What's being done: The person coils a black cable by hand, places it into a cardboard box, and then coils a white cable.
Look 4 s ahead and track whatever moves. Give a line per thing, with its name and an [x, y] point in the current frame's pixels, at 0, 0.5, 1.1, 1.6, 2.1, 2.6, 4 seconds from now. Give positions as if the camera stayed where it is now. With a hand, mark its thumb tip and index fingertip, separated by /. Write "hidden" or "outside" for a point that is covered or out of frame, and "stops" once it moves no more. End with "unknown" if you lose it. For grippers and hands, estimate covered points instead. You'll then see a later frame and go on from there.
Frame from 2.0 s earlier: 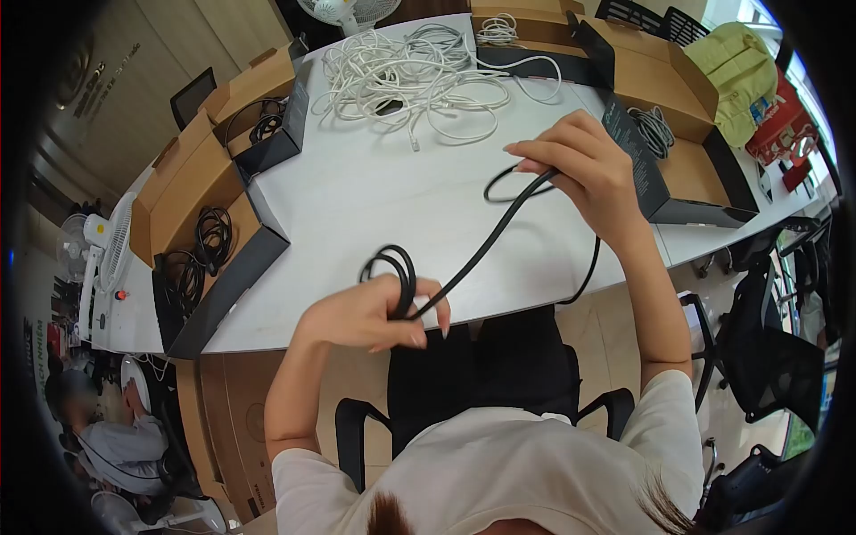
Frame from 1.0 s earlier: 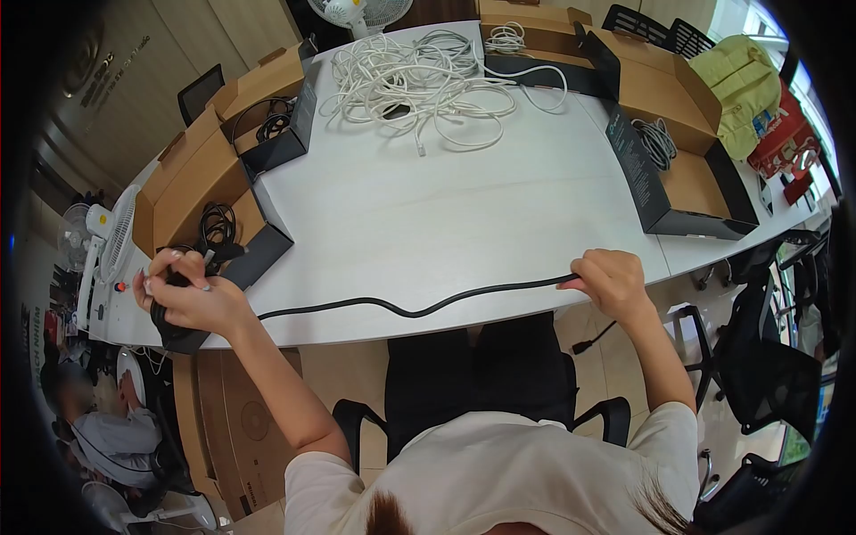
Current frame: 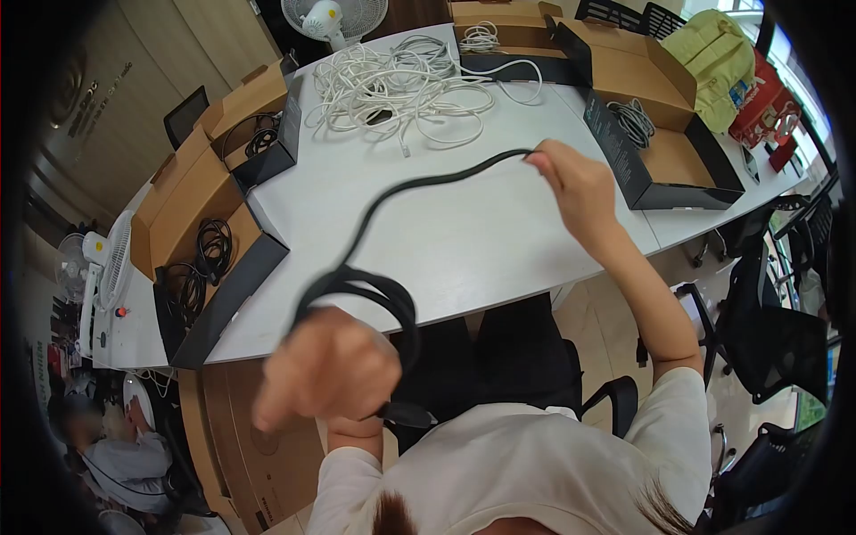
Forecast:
black HDMI cable: [358, 288] [328, 238] [389, 340] [272, 246] [375, 246] [416, 241] [420, 199]
left hand: [279, 415]/[267, 428] [332, 188]/[327, 159] [398, 415]/[400, 410] [156, 273]/[174, 297] [389, 229]/[428, 244] [349, 275]/[370, 294] [405, 183]/[416, 190]
right hand: [524, 161]/[545, 165] [488, 303]/[526, 295] [597, 200]/[625, 190] [477, 275]/[493, 267] [484, 295]/[511, 276] [427, 221]/[423, 231] [465, 163]/[466, 185]

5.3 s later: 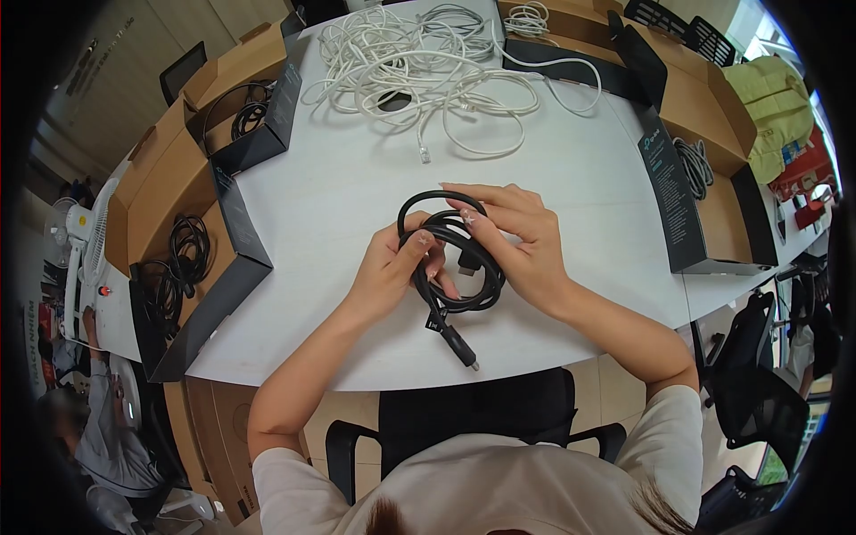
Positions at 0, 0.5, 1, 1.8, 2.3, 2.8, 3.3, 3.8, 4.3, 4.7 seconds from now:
black HDMI cable: [453, 257] [459, 267] [445, 263] [431, 237] [461, 271] [412, 230] [424, 227] [423, 234] [427, 257] [423, 250]
left hand: [428, 225]/[445, 245] [447, 237]/[455, 252] [435, 227]/[441, 244] [409, 206]/[420, 223] [450, 246]/[451, 258] [372, 201]/[395, 219] [386, 198]/[416, 202] [386, 207]/[367, 182] [422, 214]/[423, 216] [428, 219]/[427, 224]
right hand: [469, 223]/[457, 215] [472, 228]/[448, 203] [472, 230]/[456, 204] [460, 226]/[449, 191] [508, 160]/[498, 166] [522, 166]/[502, 189] [470, 235]/[446, 228] [468, 215]/[448, 223] [456, 243]/[439, 254] [456, 256]/[448, 248]

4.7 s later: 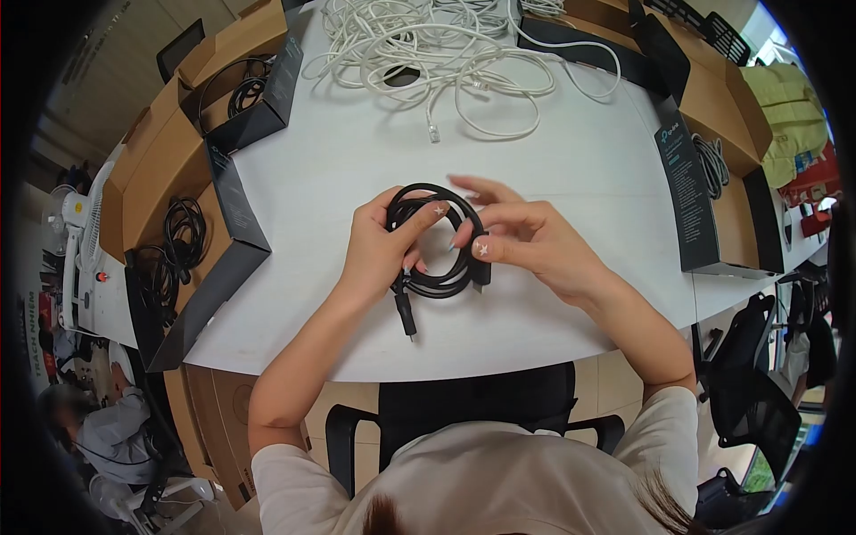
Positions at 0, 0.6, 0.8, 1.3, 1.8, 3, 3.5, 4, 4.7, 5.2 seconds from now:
black HDMI cable: [435, 241] [430, 239] [432, 234] [441, 227] [442, 220] [438, 194] [437, 193] [430, 186] [446, 199] [468, 203]
left hand: [440, 206]/[439, 210] [438, 209]/[433, 211] [431, 209]/[432, 209] [436, 222]/[436, 213] [433, 218]/[435, 214] [438, 213]/[430, 207] [446, 222]/[434, 211] [434, 212]/[423, 200] [454, 232]/[435, 218] [461, 237]/[451, 206]
right hand: [473, 251]/[463, 240] [458, 258]/[460, 243] [462, 254]/[466, 237] [470, 232]/[469, 216] [480, 231]/[476, 212] [487, 190]/[491, 182] [482, 189]/[500, 189] [482, 192]/[485, 178] [490, 190]/[493, 181] [502, 187]/[507, 172]

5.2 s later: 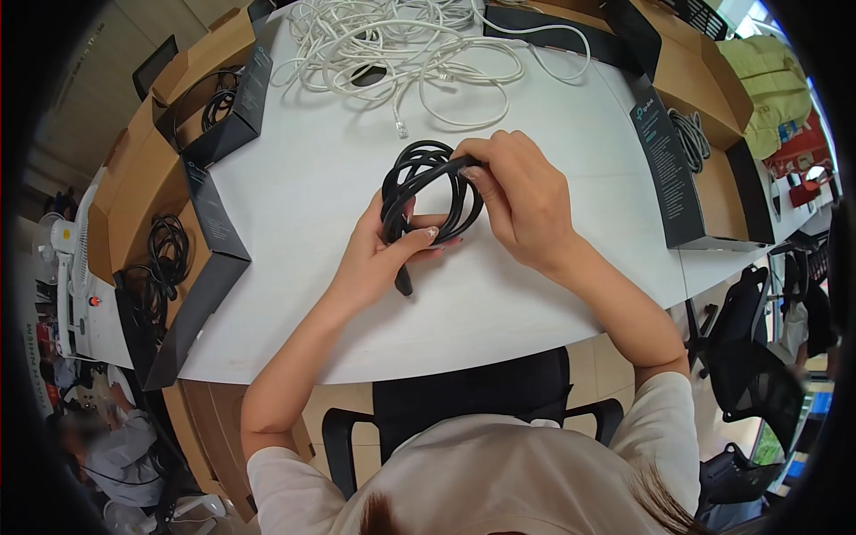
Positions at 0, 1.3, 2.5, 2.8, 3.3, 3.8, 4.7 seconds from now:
black HDMI cable: [432, 194] [451, 226] [448, 213] [458, 222] [435, 211] [440, 215] [433, 215]
left hand: [429, 229]/[418, 199] [435, 245]/[434, 220] [435, 237]/[437, 216] [439, 241]/[441, 224] [416, 222]/[426, 202] [426, 231]/[424, 206] [406, 224]/[412, 192]
right hand: [465, 175]/[467, 159] [471, 174]/[470, 165] [499, 143]/[508, 138] [508, 132]/[517, 129] [490, 146]/[495, 140] [483, 158]/[495, 148] [470, 179]/[473, 189]

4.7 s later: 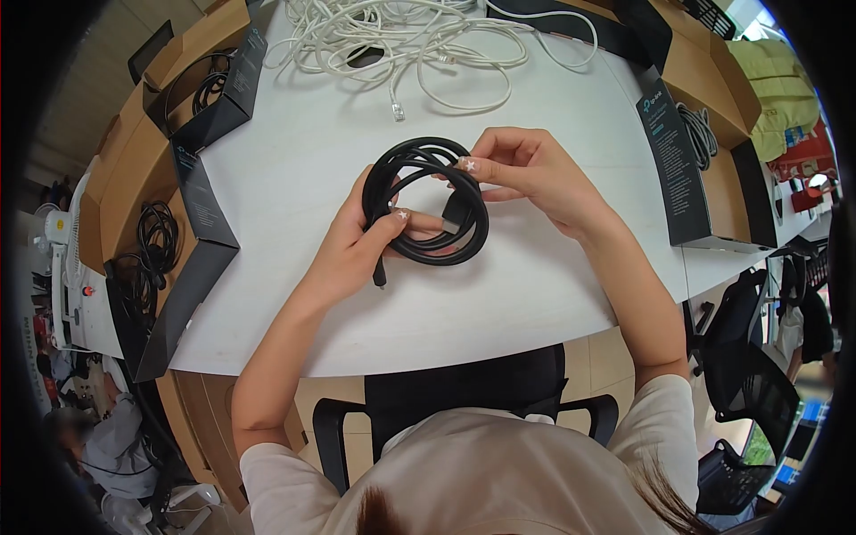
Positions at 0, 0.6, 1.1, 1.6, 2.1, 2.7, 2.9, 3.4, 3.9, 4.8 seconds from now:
black HDMI cable: [425, 201] [434, 199] [429, 236] [429, 230] [430, 228] [400, 203] [388, 190] [414, 198] [395, 106] [176, 82]
left hand: [396, 210]/[404, 176] [410, 213]/[410, 185] [417, 270]/[410, 233] [411, 267]/[440, 200] [408, 253]/[432, 189] [378, 219]/[400, 167] [370, 204]/[384, 164] [394, 218]/[393, 168] [227, 258]/[216, 230] [202, 263]/[199, 239]
right hand: [466, 163]/[469, 174] [476, 142]/[469, 142] [470, 157]/[460, 164] [466, 164]/[462, 167] [468, 178]/[446, 145] [457, 173]/[428, 153] [433, 187]/[405, 170] [437, 197]/[426, 169] [439, 96]/[435, 82] [180, 64]/[189, 64]

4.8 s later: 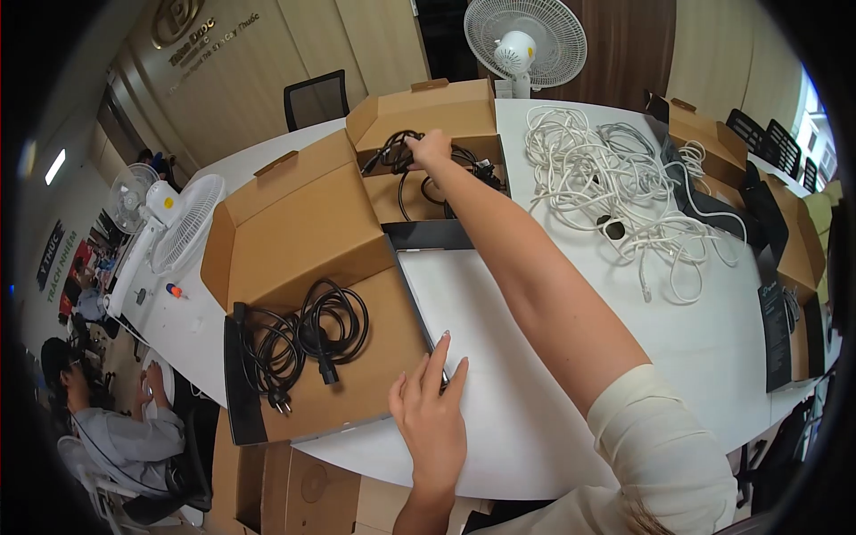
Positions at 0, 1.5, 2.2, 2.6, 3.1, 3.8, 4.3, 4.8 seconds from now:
black HDMI cable: [399, 155] [392, 193] [412, 175] [412, 175] [412, 175] [397, 174] [381, 177] [409, 66]
left hand: [450, 392]/[461, 369] [476, 373]/[476, 362] [479, 368]/[482, 365] [471, 363]/[474, 358] [477, 367]/[480, 364] [482, 385]/[481, 377] [486, 382]/[483, 371] [482, 378]/[484, 374]
right hand: [408, 138]/[415, 143] [385, 181]/[383, 156] [602, 404]/[588, 367] [625, 414]/[614, 380] [631, 407]/[617, 373] [388, 172]/[395, 136] [388, 188]/[388, 182] [441, 49]/[445, 56]

